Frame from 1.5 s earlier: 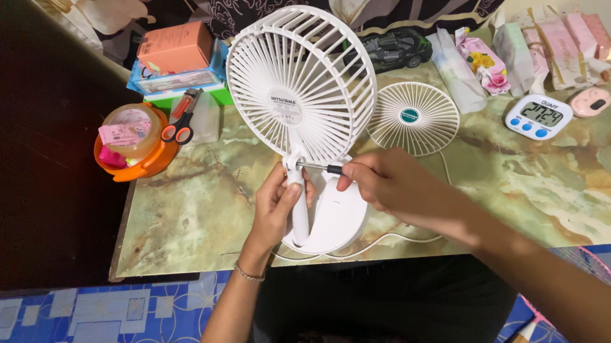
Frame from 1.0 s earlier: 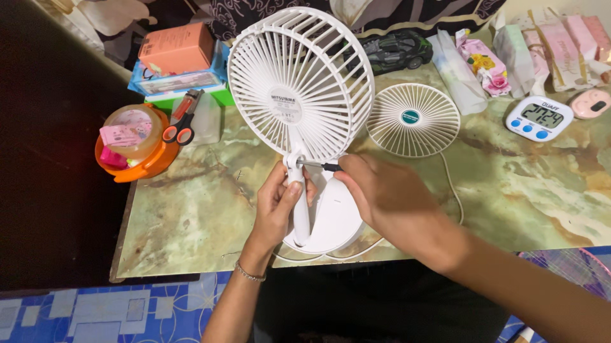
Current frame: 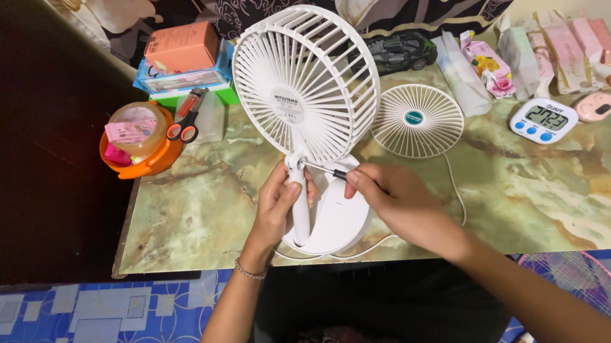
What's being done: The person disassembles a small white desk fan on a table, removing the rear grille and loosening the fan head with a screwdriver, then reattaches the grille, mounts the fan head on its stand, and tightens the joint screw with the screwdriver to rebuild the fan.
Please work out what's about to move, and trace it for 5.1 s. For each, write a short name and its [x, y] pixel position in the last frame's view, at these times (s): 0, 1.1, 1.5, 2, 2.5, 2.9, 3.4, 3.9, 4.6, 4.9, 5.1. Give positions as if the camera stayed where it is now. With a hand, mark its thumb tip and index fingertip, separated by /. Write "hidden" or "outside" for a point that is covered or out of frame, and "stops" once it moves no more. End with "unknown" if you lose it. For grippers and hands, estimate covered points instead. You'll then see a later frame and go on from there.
right hand: [351, 177]/[353, 194] [345, 176]/[348, 172] [340, 183]/[347, 172] [345, 180]/[354, 169] [341, 182]/[345, 198] [341, 174]/[347, 205] [341, 179]/[340, 171] [353, 171]/[347, 162] [347, 178]/[347, 208] [345, 174]/[348, 206] [344, 173]/[349, 204]

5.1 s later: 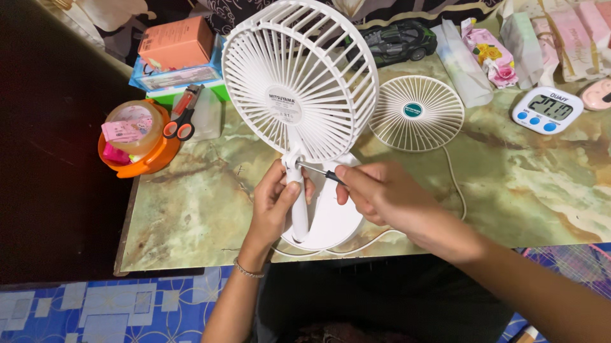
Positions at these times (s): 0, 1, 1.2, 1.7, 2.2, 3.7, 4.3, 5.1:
right hand: [341, 169]/[347, 200] [340, 173]/[344, 159] [343, 180]/[352, 171] [346, 178]/[349, 207] [340, 176]/[348, 207] [347, 172]/[345, 163] [352, 178]/[346, 163] [342, 191]/[336, 202]

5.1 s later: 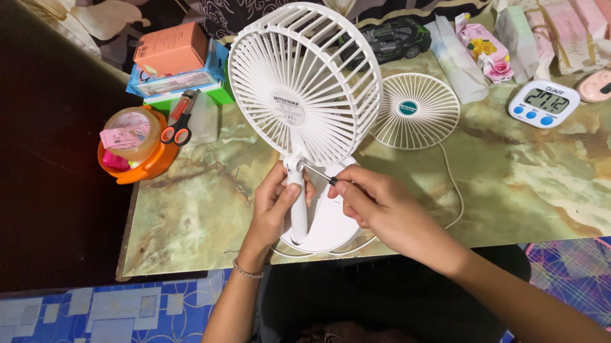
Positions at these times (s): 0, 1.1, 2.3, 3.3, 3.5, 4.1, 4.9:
right hand: [342, 192]/[336, 203] [346, 186]/[337, 167] [337, 189]/[332, 171] [338, 190]/[330, 177] [333, 189]/[338, 169] [338, 184]/[337, 170] [341, 188]/[332, 168]

